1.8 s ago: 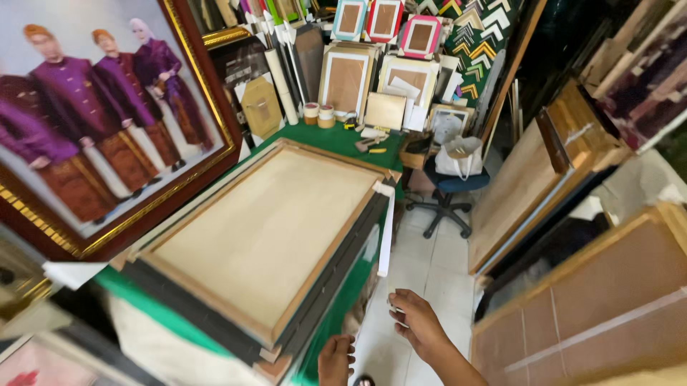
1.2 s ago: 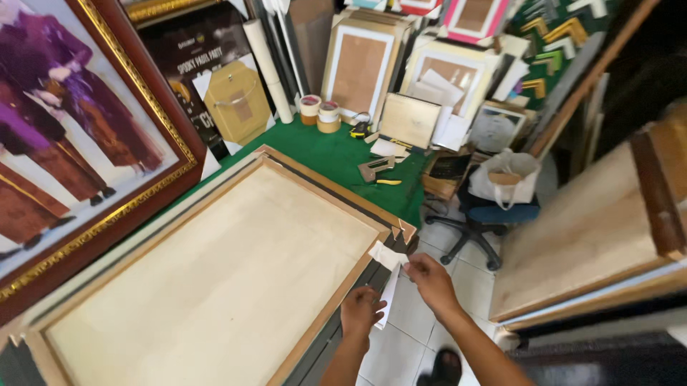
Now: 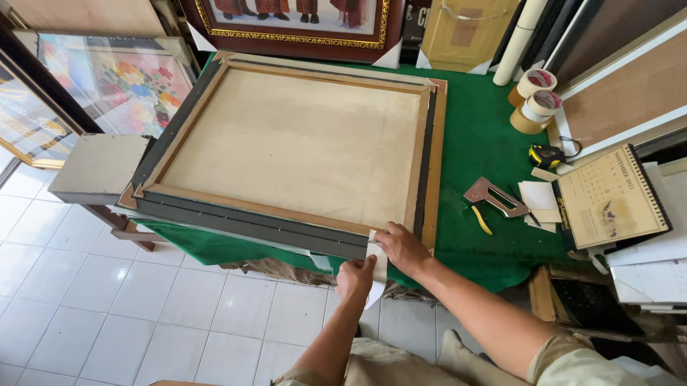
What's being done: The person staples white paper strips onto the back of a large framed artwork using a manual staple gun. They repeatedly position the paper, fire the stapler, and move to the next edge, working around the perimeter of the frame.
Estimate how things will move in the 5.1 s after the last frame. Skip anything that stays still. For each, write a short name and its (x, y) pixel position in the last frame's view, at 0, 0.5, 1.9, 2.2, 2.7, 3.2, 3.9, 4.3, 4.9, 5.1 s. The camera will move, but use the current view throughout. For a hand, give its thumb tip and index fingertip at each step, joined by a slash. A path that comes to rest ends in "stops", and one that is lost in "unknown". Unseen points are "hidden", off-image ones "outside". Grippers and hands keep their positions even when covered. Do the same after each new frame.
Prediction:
white paper strip: (377, 268) (380, 264) (382, 254) stops
small cutter blade: (375, 241) (401, 242) (462, 235) (457, 240) hidden hidden hidden (472, 215) (599, 186) (681, 184)
left hand: (376, 257)/(372, 268) (377, 257)/(373, 266) (395, 271)/(376, 265) (449, 251)/(438, 248) (452, 275)/(460, 230) (456, 278)/(460, 230) (452, 264)/(460, 224) (460, 212)/(464, 212) (599, 186)/(576, 178) (673, 188)/(653, 173)
right hand: (376, 242)/(379, 245) (401, 247)/(403, 243) (460, 236)/(461, 233) (458, 237)/(457, 239) (466, 233)/(459, 237) (467, 232)/(457, 235) (463, 229)/(460, 233) (473, 218)/(474, 216) (682, 161)/(671, 168) outside

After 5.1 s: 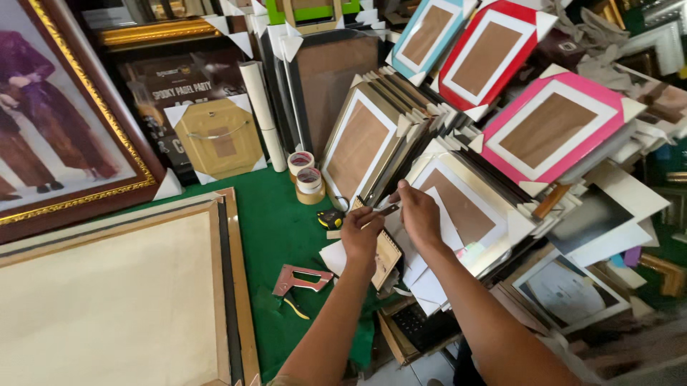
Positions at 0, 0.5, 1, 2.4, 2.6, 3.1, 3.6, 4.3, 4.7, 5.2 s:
small cutter blade: (386, 211) (552, 131) hidden (249, 297) (255, 288) hidden hidden hidden hidden hidden
white cloth rag: (588, 45) (588, 45) (601, 45) (280, 273) (277, 293) (281, 298) (274, 298) (274, 294) (267, 286) (266, 288)
left hand: (382, 217)/(370, 210) (537, 129)/(528, 120) (572, 67)/(577, 63) (239, 301)/(228, 292) (258, 287)/(242, 280) (260, 306)/(250, 305) (244, 331)/(237, 328) (254, 323)/(249, 318) (266, 301)/(278, 294) (262, 315)/(279, 305)
right hand: (403, 182)/(391, 200) (597, 84)/(596, 92) (604, 89)/(610, 85) (289, 243)/(285, 234) (282, 261)/(268, 263) (277, 306)/(280, 303) (277, 336)/(280, 334) (285, 328)/(290, 323) (272, 329)/(280, 327) (264, 341)/(276, 337)

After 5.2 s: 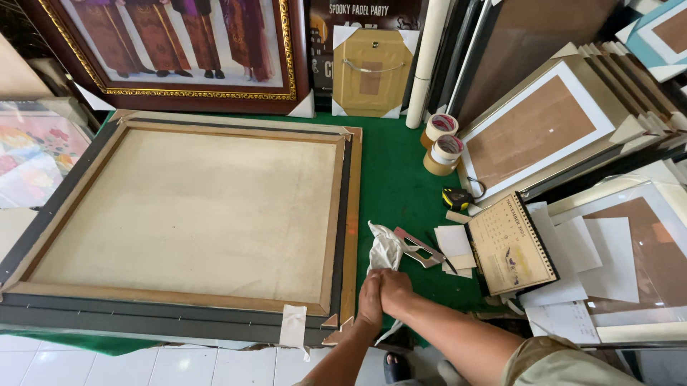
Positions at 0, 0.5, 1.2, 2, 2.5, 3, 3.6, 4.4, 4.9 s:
white paper strip: (293, 328) (293, 328) (293, 328) (293, 328) (293, 328) (293, 328) (293, 328) (300, 345) (299, 337)
small cutter blade: hidden hidden hidden hidden hidden (394, 246) (330, 307) (292, 320) (311, 318)
white cloth rag: (384, 250) (388, 257) (395, 263) (390, 268) (385, 257) (397, 241) (412, 210) stops
left hand: (375, 275)/(389, 270) (367, 261)/(367, 258) (393, 265)/(387, 257) (412, 346)/(410, 345) (413, 284)/(412, 288) (391, 251)/(389, 251) (328, 312)/(318, 307) (294, 332)/(286, 340) (291, 335)/(284, 342)
right hand: (367, 297)/(375, 296) (386, 262)/(383, 264) (395, 250)/(397, 251) (414, 270)/(413, 272) (412, 264)/(409, 266) (415, 214)/(410, 217) (329, 299)/(328, 298) (290, 323)/(290, 317) (314, 321)/(314, 320)

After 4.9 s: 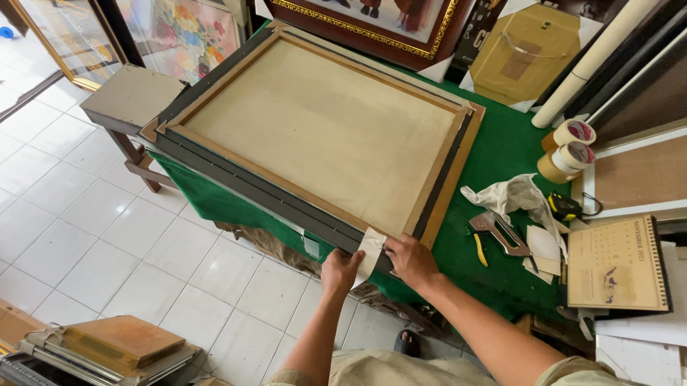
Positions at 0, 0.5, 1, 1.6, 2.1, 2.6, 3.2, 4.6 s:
white paper strip: (367, 259) (367, 274) (356, 255) (261, 236) (218, 186) (218, 177) stops
metal staple gun with yellow handle: (496, 234) (496, 234) (482, 233) (340, 190) (262, 165) (248, 153) (240, 150) (228, 142)
small cutter blade: (384, 248) (449, 231) (468, 236) stops
left hand: (363, 253)/(351, 259) (370, 254)/(366, 262) (348, 236)/(348, 240) (253, 215)/(253, 219) (221, 154)/(220, 161) (222, 148)/(223, 155) (217, 147)/(218, 154) (211, 172)/(197, 174)
right hand: (386, 251)/(386, 251) (449, 234)/(449, 232) (470, 240)/(493, 232) (333, 192)/(330, 187) (236, 152)/(258, 167) (217, 138)/(242, 152) (211, 143)/(240, 152) (192, 129)/(221, 145)

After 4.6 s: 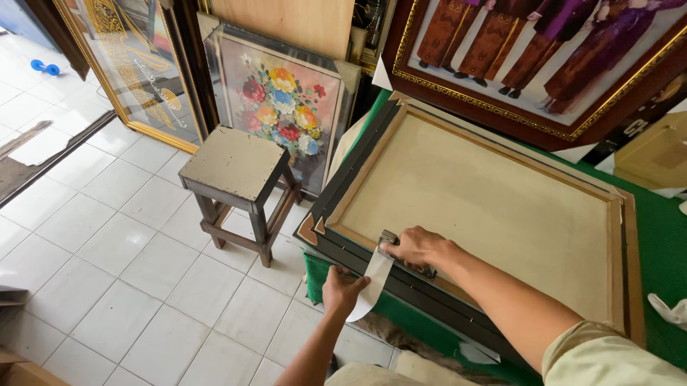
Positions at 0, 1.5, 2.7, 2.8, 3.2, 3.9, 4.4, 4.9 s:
white paper strip: (371, 284) (381, 282) (377, 285) (377, 285) (387, 272) stops
metal staple gun with yellow handle: (403, 252) (384, 302) (382, 282) (384, 281) (372, 295) (381, 275) (387, 267) (408, 311)
left hand: (368, 278)/(348, 276) (383, 299)/(363, 312) (379, 305)/(367, 315) (378, 305)/(368, 313) (333, 271)/(337, 280) (382, 256)/(389, 255) (385, 255)/(391, 256) (388, 265)/(389, 255)
right hand: (379, 246)/(408, 262) (392, 257)/(386, 288) (372, 253)/(373, 290) (373, 255)/(372, 291) (377, 299)/(369, 285) (390, 292)/(385, 274) (387, 283)/(393, 271) (418, 301)/(417, 306)

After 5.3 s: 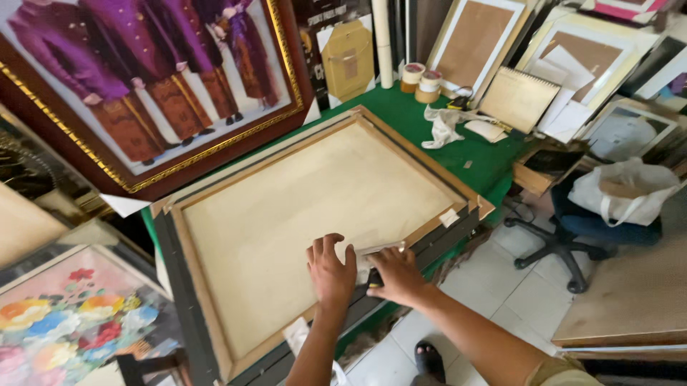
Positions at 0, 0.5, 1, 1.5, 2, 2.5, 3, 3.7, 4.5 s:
white paper strip: (301, 339) hidden hidden hidden (319, 364) (319, 373) (317, 368) (359, 359) (477, 227)
metal staple gun with yellow handle: (378, 261) (371, 267) (371, 267) (371, 267) (371, 267) (371, 267) (371, 267) (374, 259) (471, 162)
small cutter blade: (468, 164) (468, 164) (460, 177) (321, 254) (291, 346) (291, 352) (310, 332) hidden hidden
left hand: (350, 251)/(340, 243) (462, 202)/(457, 190) (447, 196)/(439, 182) (290, 322)/(279, 326) (307, 349)/(299, 378) (310, 354)/(299, 372) (310, 355)/(300, 370) (331, 325)/(332, 348) (468, 192)/(465, 197)
right hand: (365, 293)/(367, 260) (476, 187)/(473, 189) (462, 179)/(464, 178) (325, 259)/(325, 257) (295, 343)/(293, 342) (295, 350)/(296, 348) (318, 333)/(316, 334) (362, 276)/(365, 272) (473, 158)/(478, 158)

